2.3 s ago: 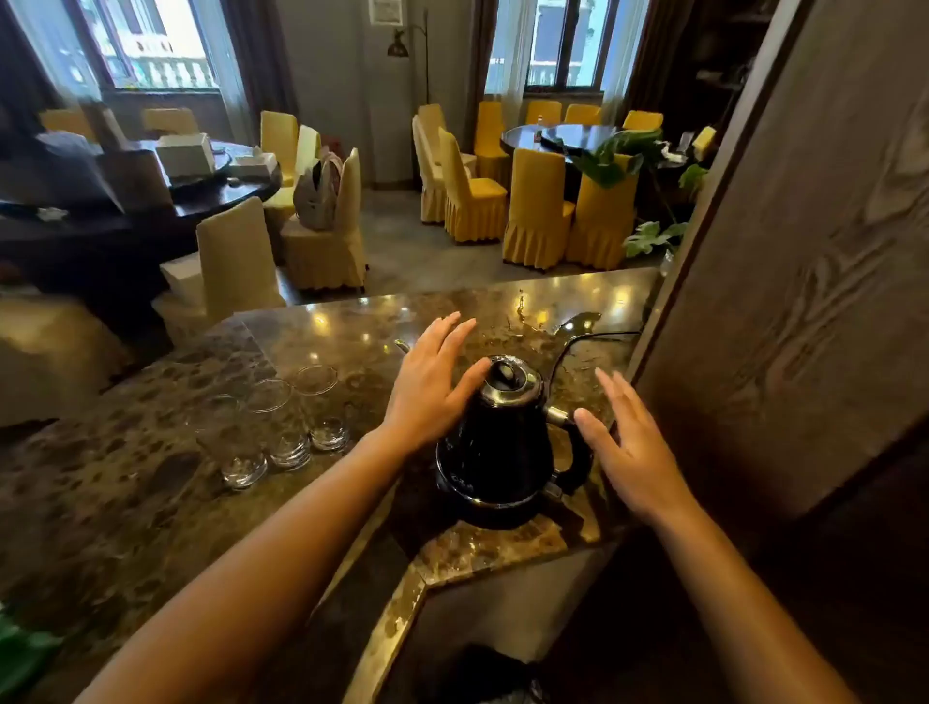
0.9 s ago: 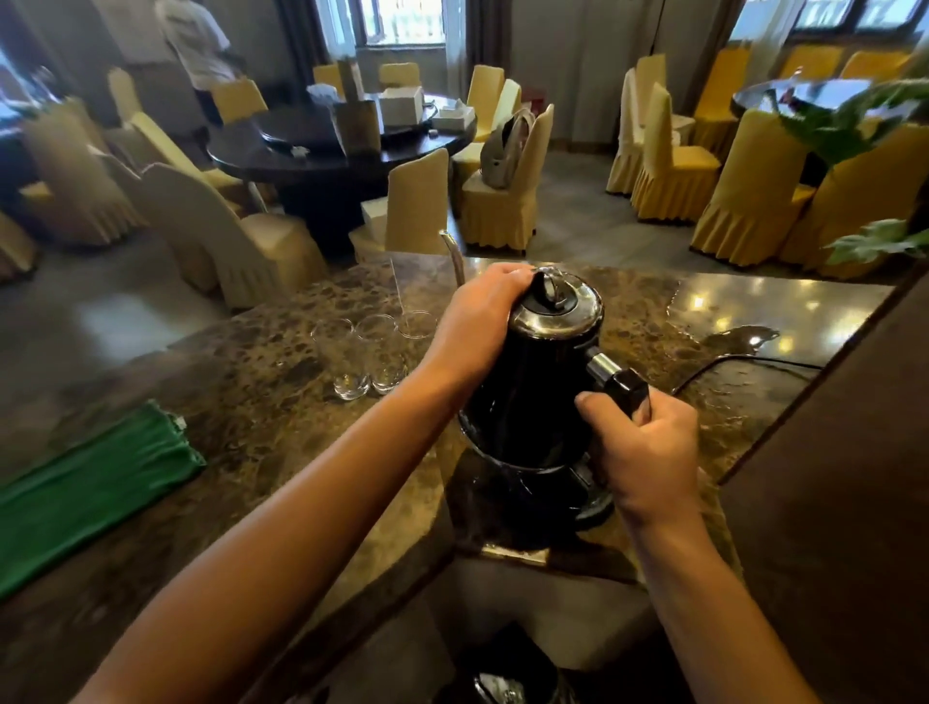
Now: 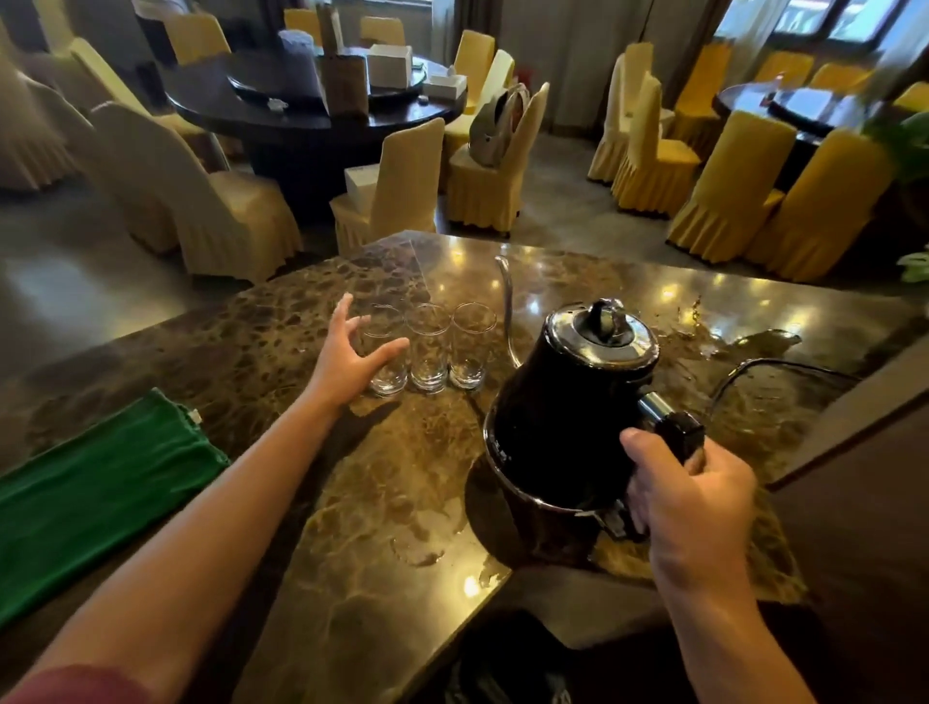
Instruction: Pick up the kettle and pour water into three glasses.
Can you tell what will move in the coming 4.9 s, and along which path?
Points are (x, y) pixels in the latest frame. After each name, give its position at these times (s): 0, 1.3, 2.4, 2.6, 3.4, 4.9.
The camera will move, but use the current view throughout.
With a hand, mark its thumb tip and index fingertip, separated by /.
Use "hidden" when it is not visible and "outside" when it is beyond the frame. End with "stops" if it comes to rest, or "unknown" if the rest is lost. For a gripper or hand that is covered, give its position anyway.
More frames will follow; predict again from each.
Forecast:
black gooseneck kettle: (570, 411) (565, 507) (536, 572) (546, 566) (556, 554) (570, 565)
clear drinking glass: (380, 351) (368, 473) (372, 478) (370, 477) (370, 479) (371, 447)
left hand: (409, 341)/(348, 300) (402, 468)/(363, 422) (393, 485)/(380, 433) (395, 483)/(378, 430) (396, 484)/(381, 427) (390, 426)/(380, 389)
right hand: (628, 432)/(664, 485) (636, 483)/(674, 509) (554, 507)/(590, 526) (554, 506)/(593, 529) (561, 510)/(600, 529) (636, 541)/(647, 564)

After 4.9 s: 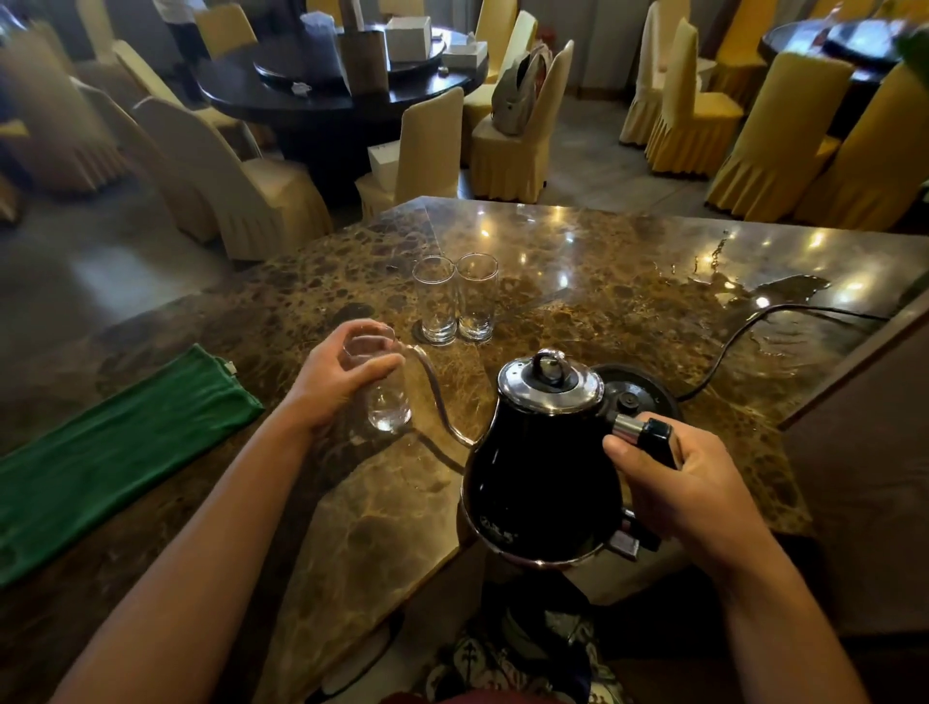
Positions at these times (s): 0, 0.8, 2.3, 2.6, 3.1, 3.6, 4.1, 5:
black gooseneck kettle: (544, 464) (543, 414) (602, 399) (592, 404) (577, 418) (577, 424) (574, 424) (563, 430)
clear drinking glass: (379, 385) (357, 308) stops
clear drinking glass: (436, 300) (436, 300) (428, 342) (424, 395) (412, 404) stops
left hand: (394, 362)/(385, 331) (384, 280)/(337, 263) (460, 319)/(431, 296) (451, 380)/(426, 346) (444, 389)/(413, 358) stops
right hand: (607, 443)/(618, 466) (611, 397)/(602, 405) (672, 378)/(668, 418) (694, 358)/(685, 430) (651, 357)/(687, 429) (617, 342)/(666, 411) (597, 326)/(632, 392) (576, 309)/(606, 373)

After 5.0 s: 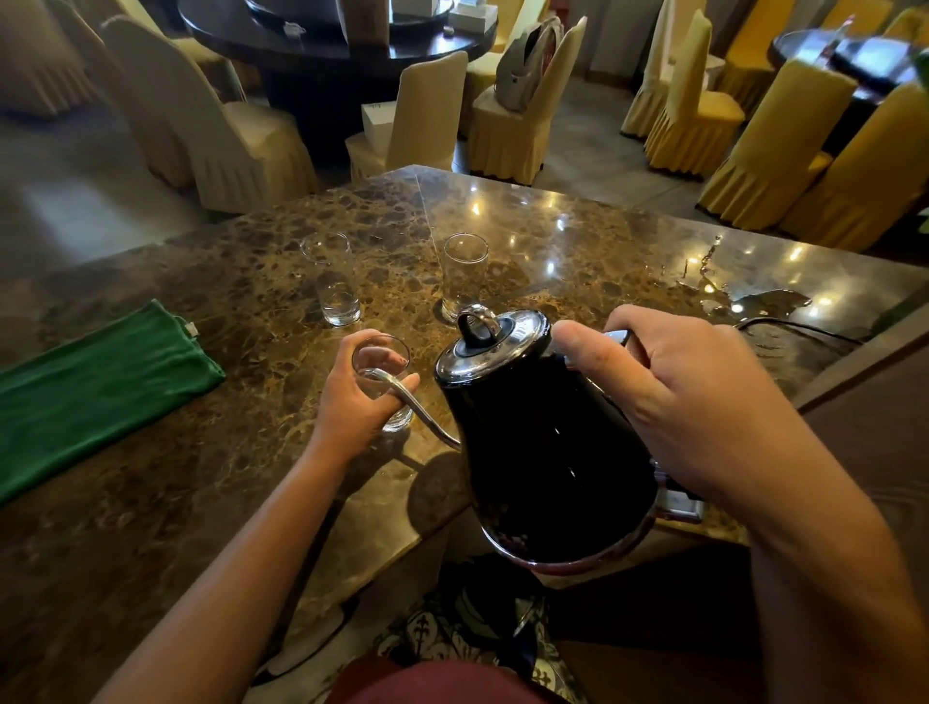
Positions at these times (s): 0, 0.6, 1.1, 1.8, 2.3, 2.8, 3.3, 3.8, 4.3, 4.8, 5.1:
black gooseneck kettle: (544, 443) (546, 432) (563, 415) (570, 401) (573, 402) (573, 377) (574, 392) (558, 424) (582, 412) (586, 399) (607, 391)
clear drinking glass: (386, 385) (386, 386) (386, 383) (388, 381) (392, 380) (389, 379) (390, 381) (398, 326) (399, 276) stops
left hand: (417, 381)/(385, 341) (416, 385)/(387, 342) (416, 389)/(394, 340) (414, 391)/(405, 337) (414, 390)/(407, 340) (407, 394)/(409, 342) (411, 391)/(408, 339) (425, 318)/(404, 280) (432, 258)/(394, 233) (425, 261)/(378, 257) (423, 328)/(398, 315)
right hand: (573, 315)/(595, 383) (566, 297)/(586, 346) (566, 299)/(606, 343) (586, 303)/(626, 342) (581, 310)/(622, 349) (571, 276)/(611, 309) (580, 285)/(627, 327) (651, 360)/(666, 421) (675, 372)/(689, 431) (676, 371)/(690, 420) (706, 362)/(679, 406)

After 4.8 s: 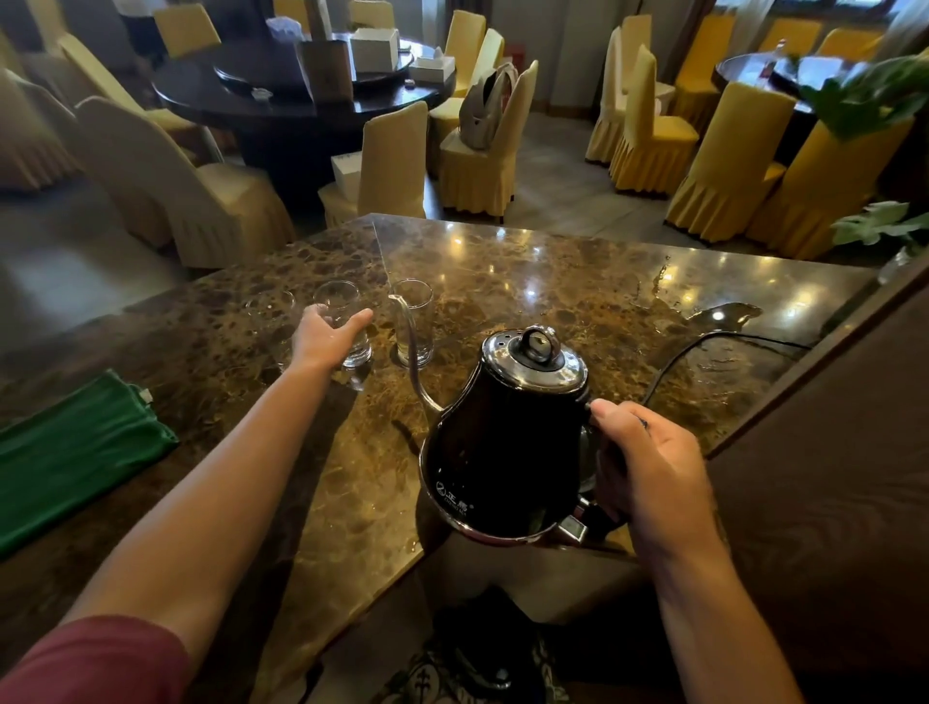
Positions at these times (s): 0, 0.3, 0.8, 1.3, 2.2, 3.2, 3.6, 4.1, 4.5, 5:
black gooseneck kettle: (511, 440) (530, 430) (559, 429) (573, 411) (547, 444) (531, 435) (525, 431) (518, 430) (520, 438) (519, 498)
clear drinking glass: (414, 322) (414, 322) (414, 322) (415, 362) (381, 414) stops
left hand: (372, 309)/(328, 308) (372, 375)/(347, 364) (448, 329)/(388, 300) (444, 369)/(418, 331) (412, 431)/(384, 378) stops
right hand: (595, 404)/(608, 454) (612, 396)/(606, 437) (647, 402)/(642, 444) (649, 368)/(661, 413) (563, 362)/(604, 401) (503, 346)/(546, 386) (488, 348)/(533, 386) (474, 358)/(522, 386) (482, 371)/(533, 399) (569, 436)/(602, 497)

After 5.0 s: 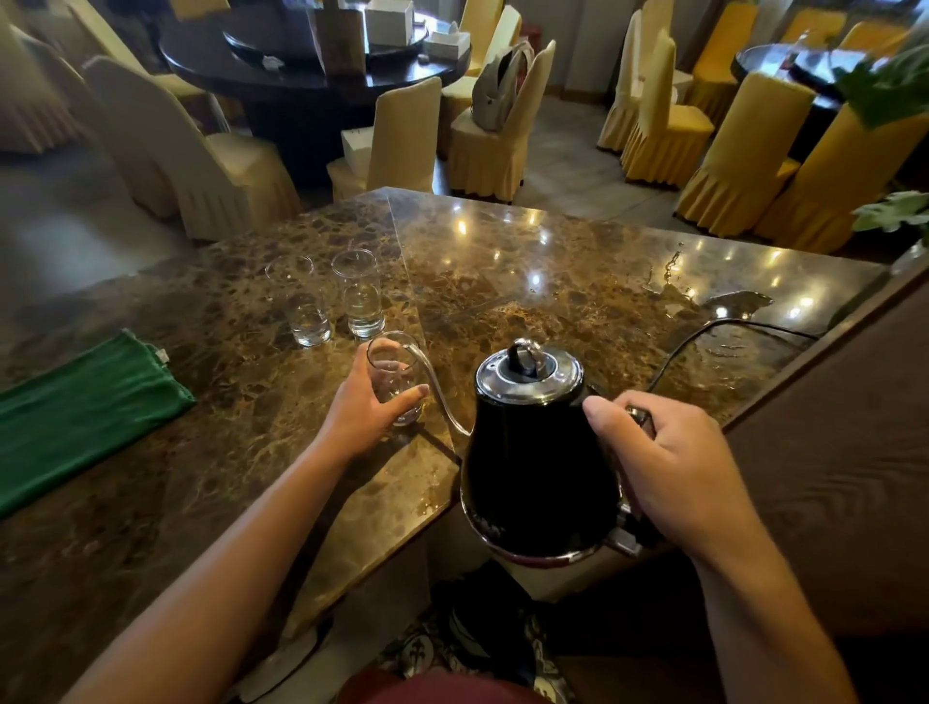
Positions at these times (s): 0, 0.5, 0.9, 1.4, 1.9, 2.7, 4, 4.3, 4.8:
black gooseneck kettle: (537, 457) (557, 441) (584, 436) (587, 422) (599, 385) (593, 368) (596, 378) (580, 376) (602, 384)
clear drinking glass: (396, 379) (420, 311) (418, 298) stops
left hand: (428, 391)/(398, 345) (450, 316)/(416, 286) (452, 300)/(414, 282) (431, 346)/(391, 308) (581, 299)/(579, 265) (588, 283)/(587, 265) (587, 295)/(598, 281) (557, 298)/(577, 290) (588, 314)/(598, 295)
right hand: (588, 400)/(618, 459) (650, 411)/(649, 464) (676, 418)/(662, 459) (682, 409)/(676, 450) (677, 360)/(661, 399) (664, 344)/(648, 383) (675, 355)/(669, 399) (641, 348)/(645, 400) (677, 366)/(678, 415)

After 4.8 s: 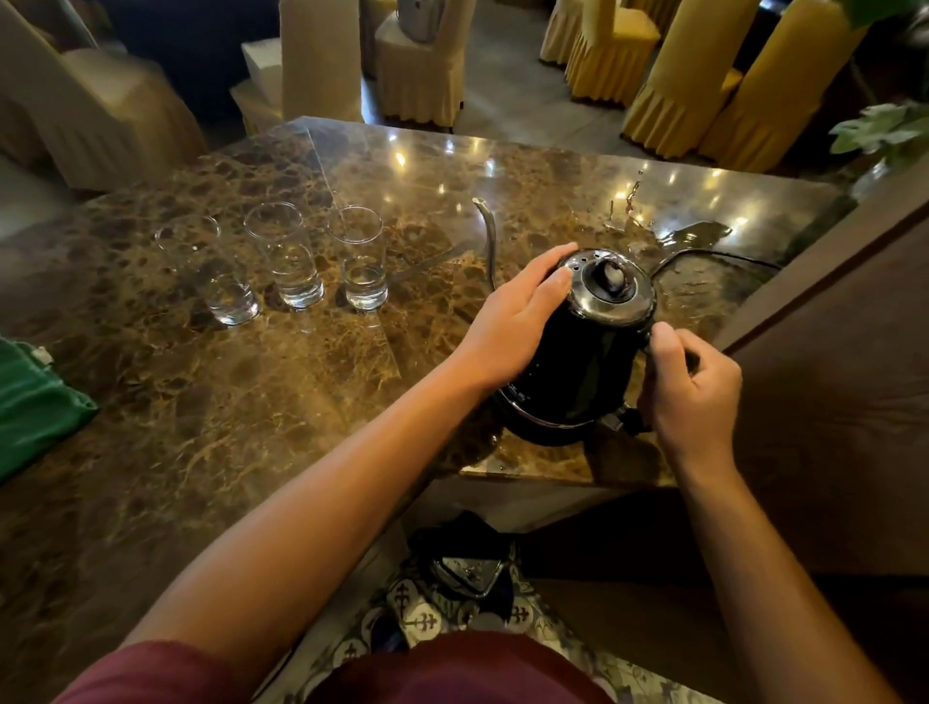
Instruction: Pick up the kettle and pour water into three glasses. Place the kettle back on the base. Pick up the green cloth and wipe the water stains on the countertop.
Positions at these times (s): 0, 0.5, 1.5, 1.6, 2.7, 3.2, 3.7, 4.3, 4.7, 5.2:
black gooseneck kettle: (581, 348) (581, 352) (575, 386) (575, 386) hidden hidden hidden hidden hidden hidden
green cloth: (36, 405) (36, 405) (36, 405) (36, 405) outside outside outside outside hidden hidden
left hand: (562, 271)/(571, 245) (561, 271)/(570, 249) (68, 559)/(36, 509) outside outside outside outside outside outside unknown
right hand: (661, 324)/(665, 378) (668, 323)/(655, 381) (296, 444)/(283, 369) (237, 461)/(223, 371) outside outside outside/(18, 414) outside unknown

